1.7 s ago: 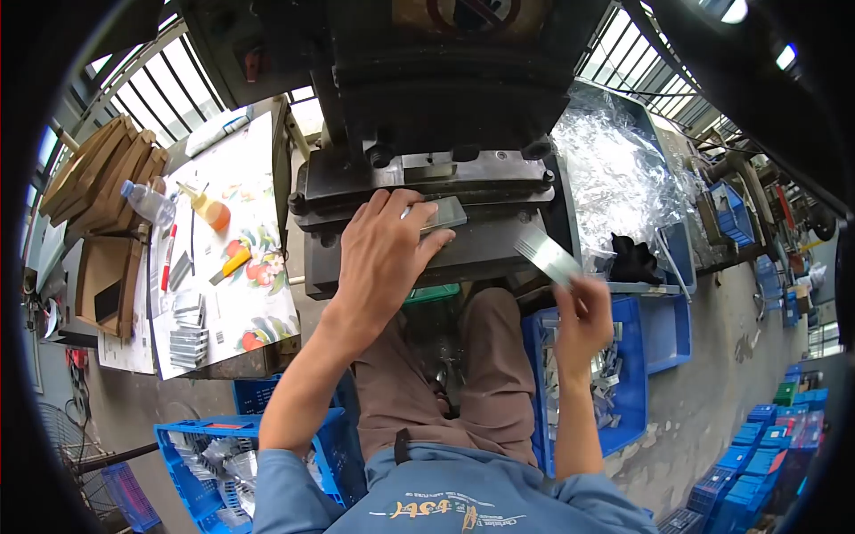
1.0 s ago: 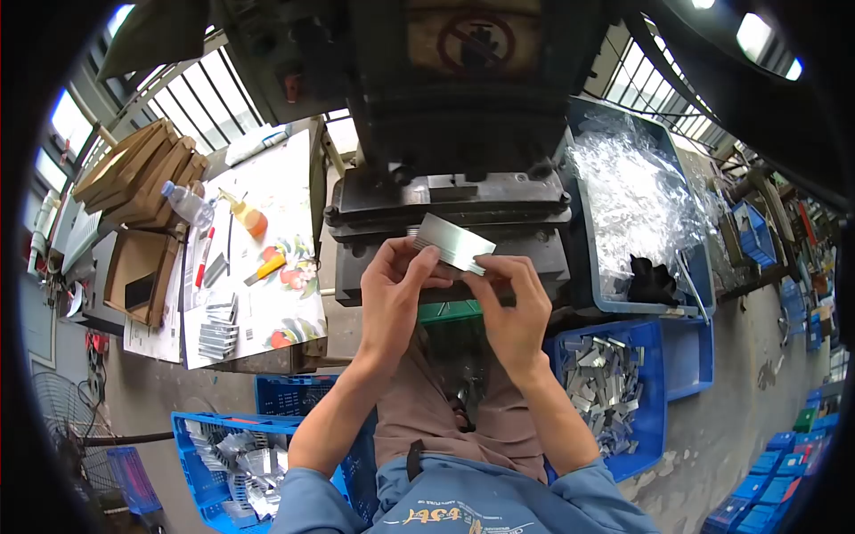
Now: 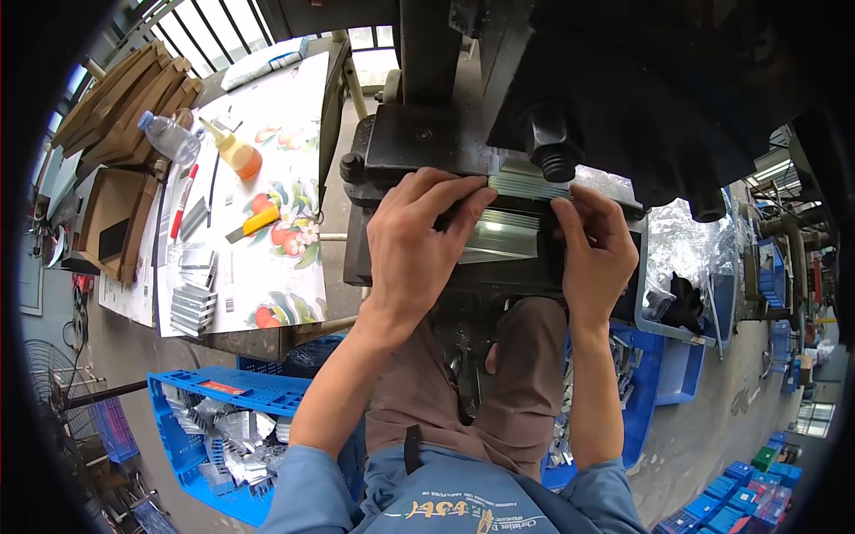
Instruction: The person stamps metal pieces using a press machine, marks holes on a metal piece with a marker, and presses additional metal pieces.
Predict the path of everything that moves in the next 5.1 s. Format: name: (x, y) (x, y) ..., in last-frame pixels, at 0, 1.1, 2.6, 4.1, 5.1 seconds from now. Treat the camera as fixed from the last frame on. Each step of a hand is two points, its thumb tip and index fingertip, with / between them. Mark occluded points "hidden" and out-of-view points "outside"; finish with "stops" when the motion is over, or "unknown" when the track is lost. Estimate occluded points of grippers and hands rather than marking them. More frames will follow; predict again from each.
ribbed metal plate: (500, 236) (538, 230) (529, 184) hidden hidden
ribbed metal plate: hidden (500, 241) (500, 241) (538, 251) (528, 184)
left hand: (480, 201)/(472, 187) (533, 240)/(519, 213) (485, 201)/(474, 184) (569, 313)/(562, 236) (483, 199)/(476, 181)
right hand: (553, 204)/(567, 187) (634, 383)/(653, 373) (551, 207)/(568, 186) (559, 308)/(580, 283) (554, 206)/(568, 186)

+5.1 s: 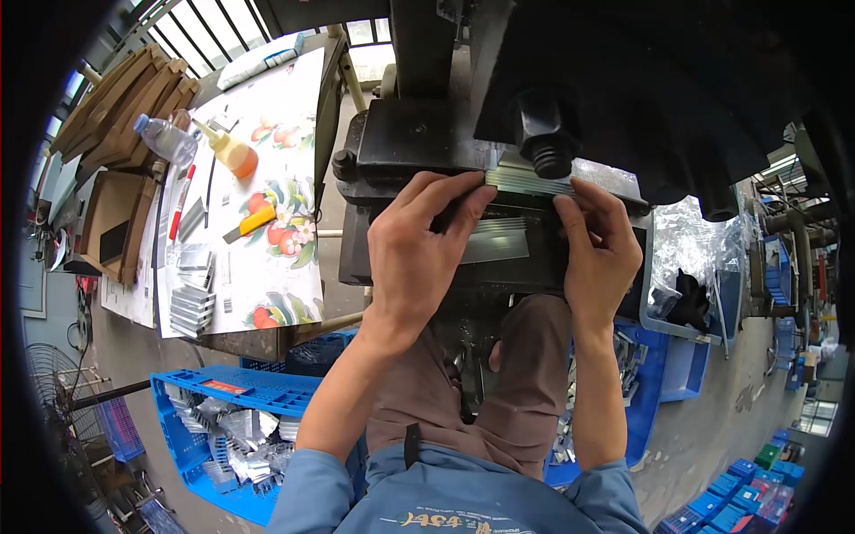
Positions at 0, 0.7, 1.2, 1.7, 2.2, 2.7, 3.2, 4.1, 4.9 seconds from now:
ribbed metal plate: (529, 179) (519, 172) (518, 174) (522, 167) (520, 175) (632, 355) hidden hidden hidden
ribbed metal plate: (493, 240) (504, 247) (509, 244) (469, 263) (463, 281) (439, 292) (570, 259) (529, 177) (531, 188)
left hand: (480, 195)/(472, 177) (495, 243)/(481, 219) (497, 259)/(488, 216) (464, 279)/(457, 253) (467, 292)/(447, 274) (427, 278)/(419, 277) (549, 245)/(546, 236) (483, 193)/(474, 177) (482, 200)/(472, 182)
right hand: (556, 202)/(570, 181) (553, 202)/(568, 185) (555, 205)/(569, 183) (560, 207)/(571, 187) (556, 205)/(567, 187) (626, 387)/(641, 386) (569, 293)/(595, 277) (554, 202)/(571, 183) (544, 205)/(562, 188)

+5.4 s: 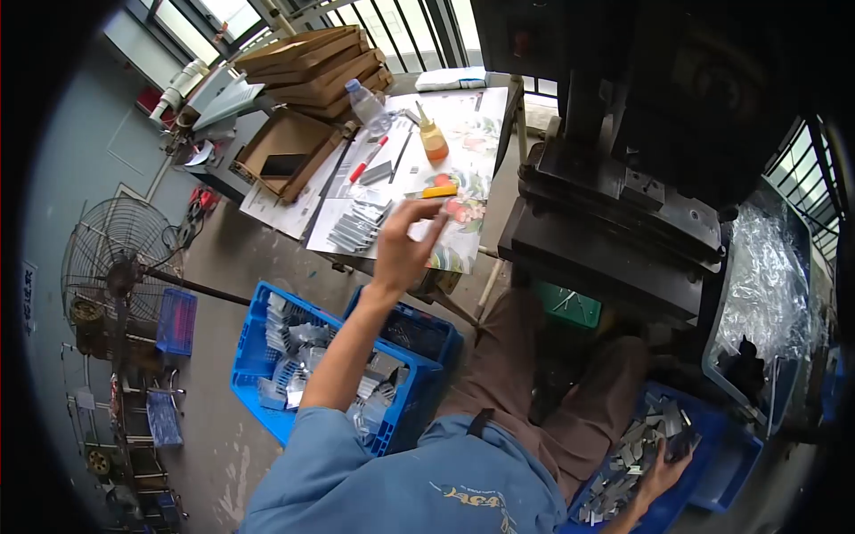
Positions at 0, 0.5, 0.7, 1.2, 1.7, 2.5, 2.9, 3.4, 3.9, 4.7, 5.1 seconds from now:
stack of ribbed metal plates: (354, 230) (354, 230) (354, 230) (354, 230) (352, 225) (375, 222) (559, 246) (616, 246) (608, 242) (593, 233) (614, 237)
ribbed metal plate: hidden hidden hidden hidden hidden hidden hidden hidden (650, 271) (647, 262) (647, 221)
left hand: (441, 220)/(436, 206) (348, 211)/(337, 215) (338, 213)/(332, 214) (324, 215)/(327, 216) (324, 217)/(329, 216) (327, 215)/(333, 217) (378, 219)/(359, 204) (604, 256)/(609, 226) (610, 313)/(612, 253) (587, 261)/(572, 228) (605, 241)/(602, 215)
right hand: (669, 443)/(684, 441) (664, 429)/(673, 422) (658, 421)/(666, 413) (532, 357)/(536, 342) (352, 249)/(356, 213) (383, 221)/(392, 205) (581, 239)/(583, 230) (615, 262)/(640, 234) (635, 317)/(652, 293) (655, 297)/(667, 280) (660, 239)/(667, 223)

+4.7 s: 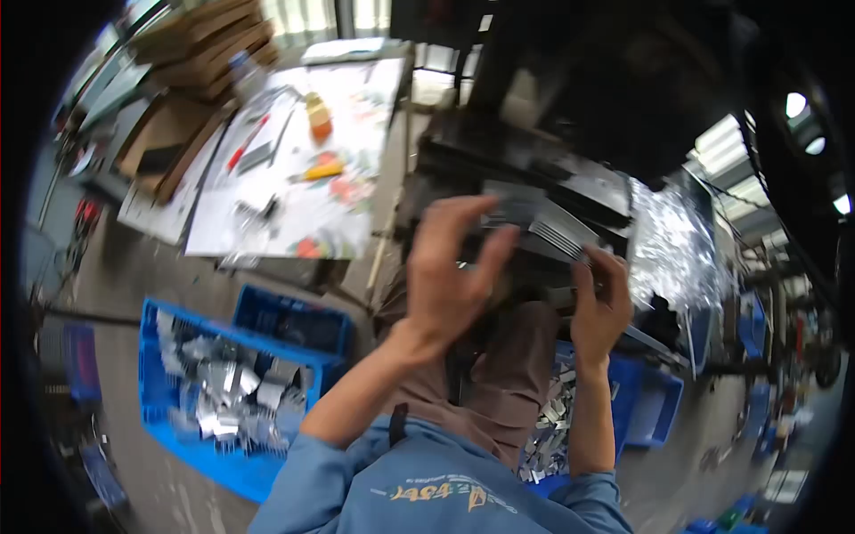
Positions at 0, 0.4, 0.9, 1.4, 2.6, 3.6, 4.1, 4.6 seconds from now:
stack of ribbed metal plates: (510, 207) (526, 209) (524, 206) (524, 214) (547, 237) (520, 216) stops
ribbed metal plate: (562, 232) (556, 192) (544, 185) (537, 178) (633, 411) hidden hidden hidden
left hand: (505, 236)/(487, 202) (517, 214)/(512, 187) (517, 209)/(511, 178) (513, 215)/(515, 191) (526, 247)/(519, 208) (519, 199)/(509, 172) stops
right hand: (572, 266)/(585, 250) (571, 209)/(577, 193) (564, 200)/(572, 190) (561, 204)/(570, 198) (624, 406)/(636, 404) (566, 214)/(574, 203) (560, 202)/(569, 190) (559, 205)/(569, 197)

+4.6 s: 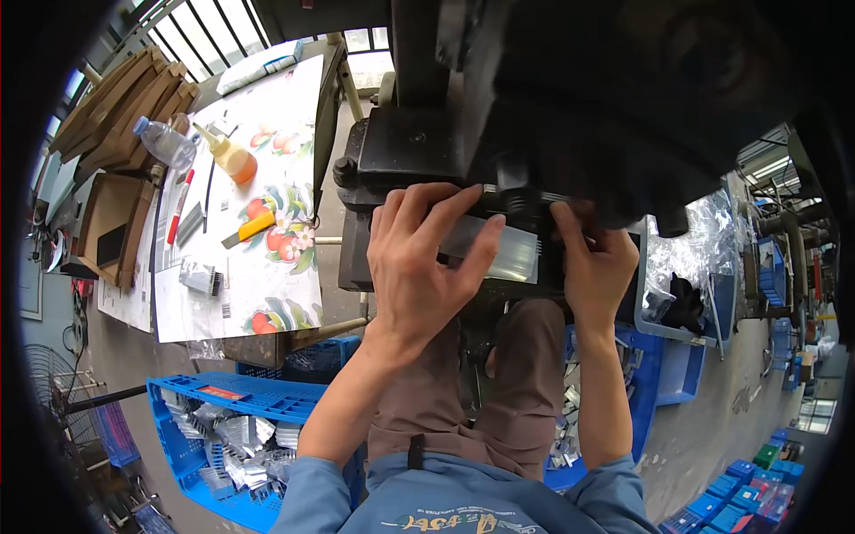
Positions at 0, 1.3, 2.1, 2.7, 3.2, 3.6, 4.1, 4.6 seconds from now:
ribbed metal plate: hidden (543, 207) (530, 186) (531, 190) (540, 207) (534, 199) (530, 199) (526, 187)
left hand: (486, 226)/(469, 193) (496, 229)/(468, 182) (479, 204)/(470, 185) (480, 208)/(471, 188) (483, 218)/(471, 197) (486, 220)/(471, 198) (484, 217)/(473, 195) (477, 203)/(469, 182)
right hand: (552, 212)/(564, 196) (569, 241)/(576, 223) (557, 207)/(569, 189) (552, 212)/(563, 191) (557, 243)/(570, 222) (553, 228)/(565, 205) (550, 225)/(561, 202) (547, 210)/(562, 191)

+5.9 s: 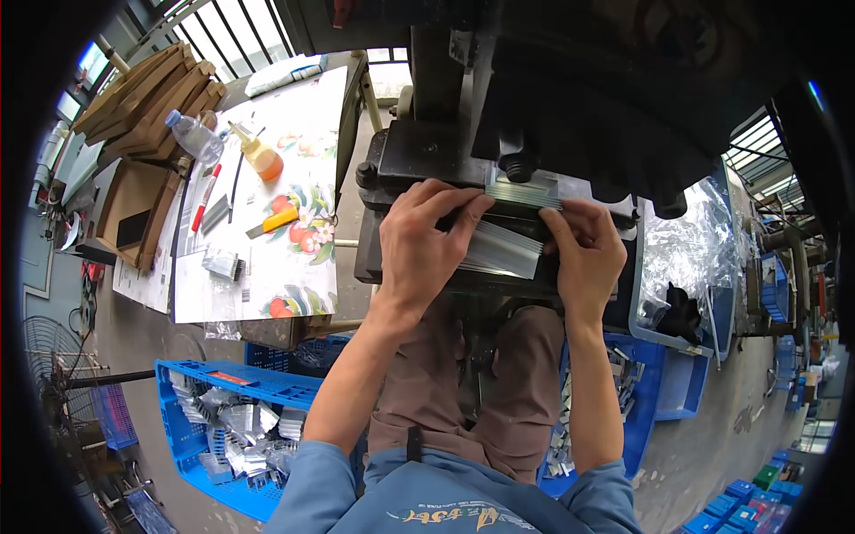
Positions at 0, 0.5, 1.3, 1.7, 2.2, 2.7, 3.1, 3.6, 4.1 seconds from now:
ribbed metal plate: (522, 192) (527, 197) (573, 334) (547, 354) (568, 386) (566, 399) (562, 399) (578, 372) (594, 373)
left hand: (478, 203)/(472, 196) (477, 202)/(470, 194) (530, 368)/(553, 336) (527, 354)/(523, 339) (563, 380)/(552, 362) (565, 419)/(571, 376) (551, 422)/(556, 374) (550, 392)/(540, 352) (593, 374)/(592, 347)
right hand: (542, 211)/(557, 204) (550, 204)/(561, 204) (602, 359)/(624, 361) (620, 361)/(609, 355) (613, 385)/(606, 360) (594, 399)/(611, 366) (588, 400)/(602, 362) (589, 398)/(605, 366) (573, 410)/(596, 411)

